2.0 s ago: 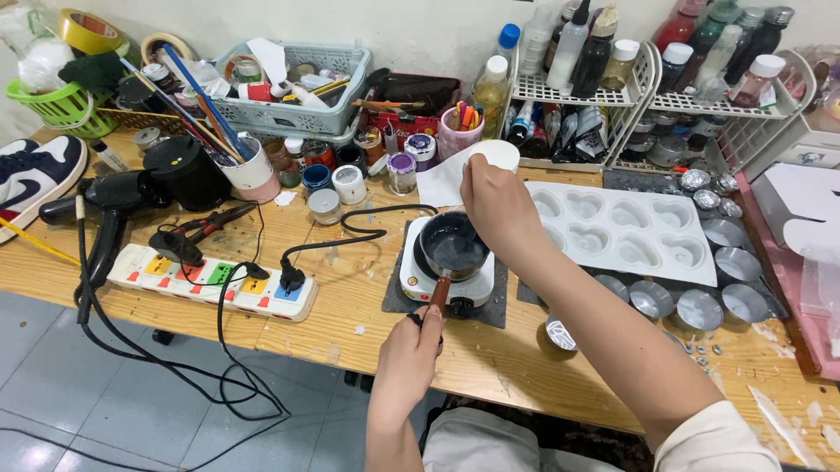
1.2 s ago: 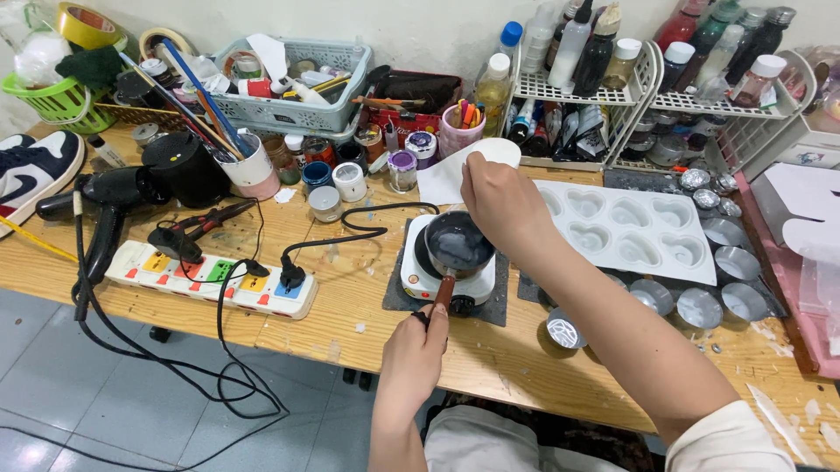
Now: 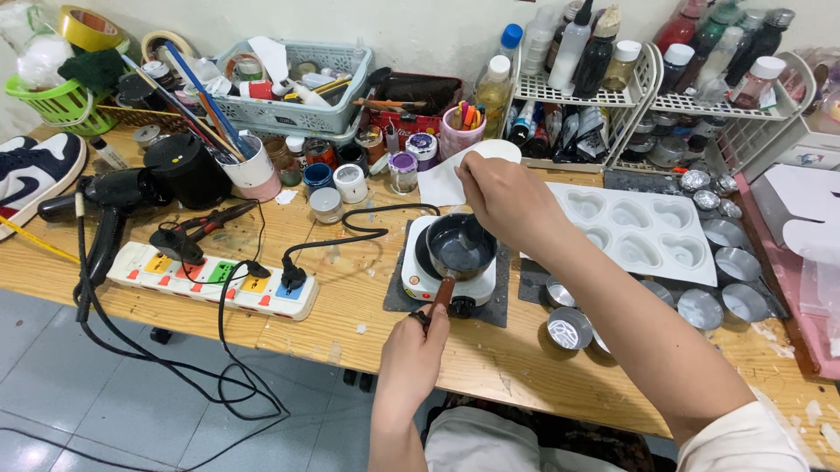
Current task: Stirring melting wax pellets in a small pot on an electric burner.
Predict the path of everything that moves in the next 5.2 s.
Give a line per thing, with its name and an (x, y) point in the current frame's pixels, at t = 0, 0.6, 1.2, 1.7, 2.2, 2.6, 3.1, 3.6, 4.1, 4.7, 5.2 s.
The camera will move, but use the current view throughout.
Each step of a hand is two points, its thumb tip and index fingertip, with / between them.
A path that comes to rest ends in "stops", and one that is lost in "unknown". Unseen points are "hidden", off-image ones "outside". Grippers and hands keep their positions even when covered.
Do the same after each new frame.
metal spoon: (470, 224) (444, 225) (454, 220) (445, 222) (481, 223) (495, 232) (488, 218) (491, 213) (498, 224) (506, 220) (517, 222)
left hand: (441, 308)/(444, 331) (441, 308)/(445, 329) (443, 310)/(444, 329) (442, 307)/(443, 333) (429, 293)/(424, 299) stops
right hand: (460, 176)/(472, 176) (425, 200)/(428, 189) (430, 171)/(443, 167) (427, 204)/(432, 198) (504, 227)/(490, 221) (512, 232)/(507, 224) (516, 225)/(508, 217) (524, 222)/(515, 213) (530, 234)/(522, 224) (542, 229)/(540, 220) (554, 231)/(548, 227)

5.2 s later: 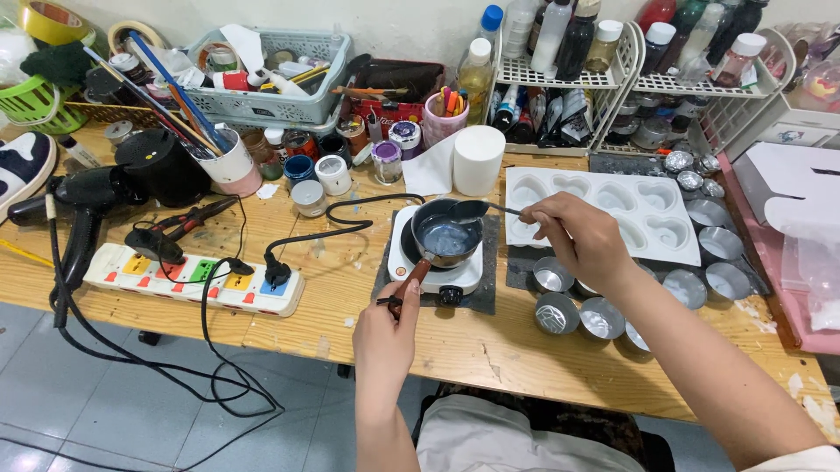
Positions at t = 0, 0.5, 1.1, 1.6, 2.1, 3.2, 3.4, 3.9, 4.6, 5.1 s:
metal spoon: (499, 207) (498, 229) (493, 232) (485, 217) (481, 215) (484, 211) (485, 211) (460, 224) (441, 210) (437, 200)
left hand: (415, 283)/(413, 287) (416, 283)/(413, 286) (417, 283)/(416, 288) (419, 285)/(417, 288) (439, 295)/(431, 305) (454, 304)/(446, 308) (471, 307)/(460, 320) (496, 282)/(512, 295) (509, 281)/(519, 297) (495, 280)/(503, 301)
right hand: (536, 215)/(530, 212) (535, 237)/(531, 231) (522, 247)/(522, 236) (507, 238)/(502, 223) (494, 234)/(496, 222) (509, 234)/(500, 220) (495, 212)/(502, 203) (454, 183)/(467, 183) (421, 163)/(435, 164) (433, 172)/(438, 169)

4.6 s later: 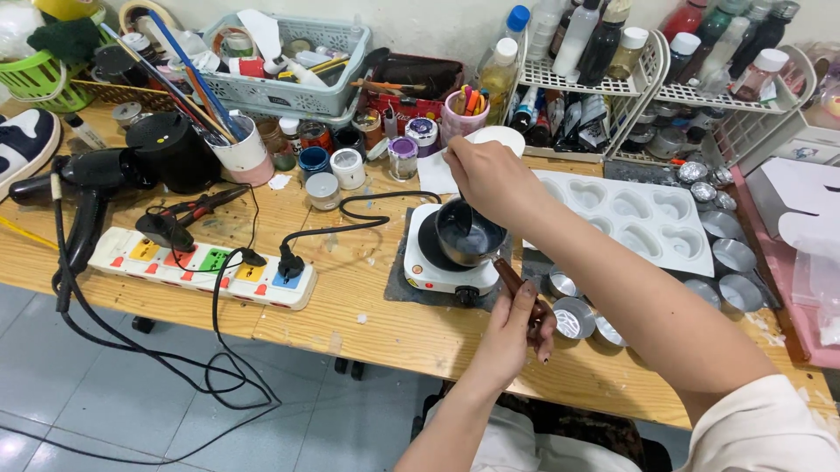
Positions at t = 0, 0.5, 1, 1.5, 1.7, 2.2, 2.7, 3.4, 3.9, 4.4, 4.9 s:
metal spoon: (463, 207) (463, 197) (495, 207) (489, 204) (503, 206) (502, 216) (506, 202) (455, 199) (464, 201) (440, 222) (500, 210)
left hand: (528, 283)/(537, 299) (515, 281)/(521, 303) (470, 285)/(482, 302) (427, 280)/(448, 295) (418, 276)/(434, 294) (398, 269)/(410, 288) (393, 266)/(398, 277) (389, 265)/(390, 269) stops
right hand: (446, 158)/(460, 161) (461, 168)/(466, 166) (505, 196)/(507, 188) (497, 208)/(499, 200) (512, 205)/(517, 196) (533, 195)/(522, 206) (537, 200)/(535, 196) (446, 179)/(453, 172) (457, 166)/(466, 163) (447, 217)/(448, 209) (508, 200)/(510, 194)

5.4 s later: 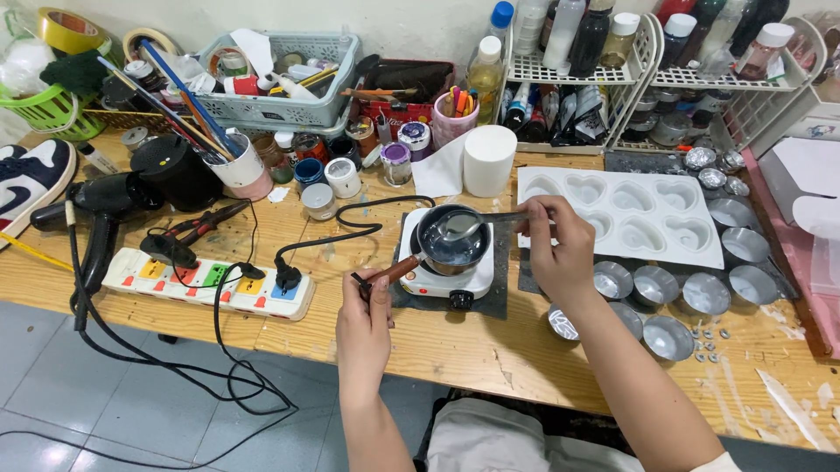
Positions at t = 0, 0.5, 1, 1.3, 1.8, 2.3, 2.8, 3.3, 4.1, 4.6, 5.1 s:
metal spoon: (492, 218) (492, 230) (496, 224) (496, 236) (491, 237) (487, 234) (488, 229) (480, 242) stops
right hand: (532, 207)/(524, 208) (506, 223)/(505, 220) (541, 215)/(530, 219) (517, 240)/(515, 241) (519, 215)/(507, 227) (501, 242)/(501, 239) (530, 216)/(515, 221) (496, 246)/(497, 246) (498, 256)/(504, 254) (485, 255)/(490, 250) (489, 260)/(497, 252)

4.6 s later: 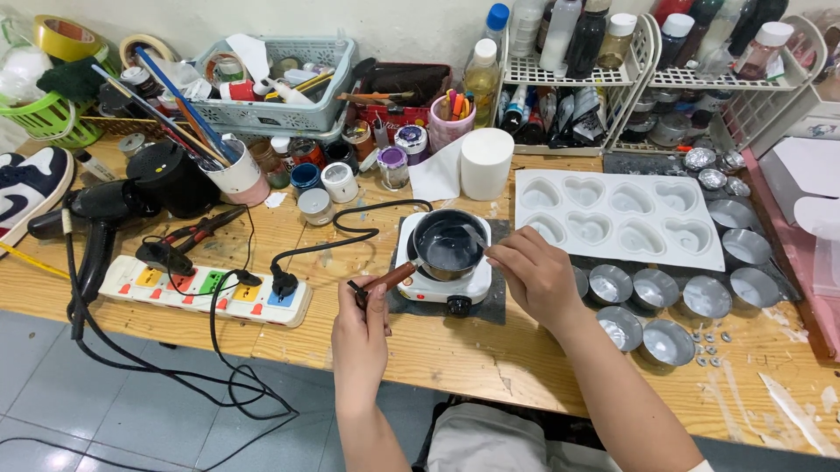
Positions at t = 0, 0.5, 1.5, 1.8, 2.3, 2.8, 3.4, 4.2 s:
right hand: (487, 256)/(492, 251) (491, 261)/(498, 254) (481, 258)/(483, 251) (487, 254)/(489, 250) (501, 252)/(505, 252) (497, 245)/(499, 241) (518, 222)/(507, 231) (502, 242)/(503, 241)

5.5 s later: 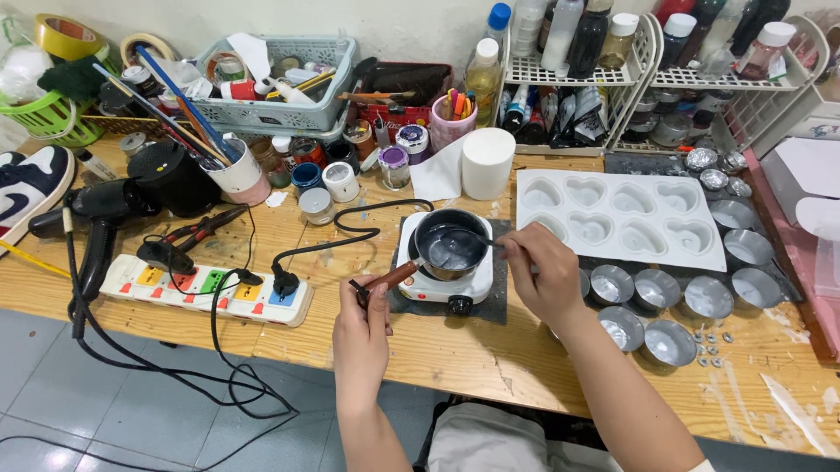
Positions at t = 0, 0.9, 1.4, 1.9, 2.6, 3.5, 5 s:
metal spoon: (487, 240) (491, 228) (490, 241) (497, 223) (492, 241) (493, 243) (477, 250)
right hand: (508, 238)/(504, 241) (521, 232)/(515, 230) (505, 232)/(501, 231) (537, 225)/(530, 228) (516, 222)/(506, 235) (513, 229)/(512, 236) (489, 257)/(492, 255)

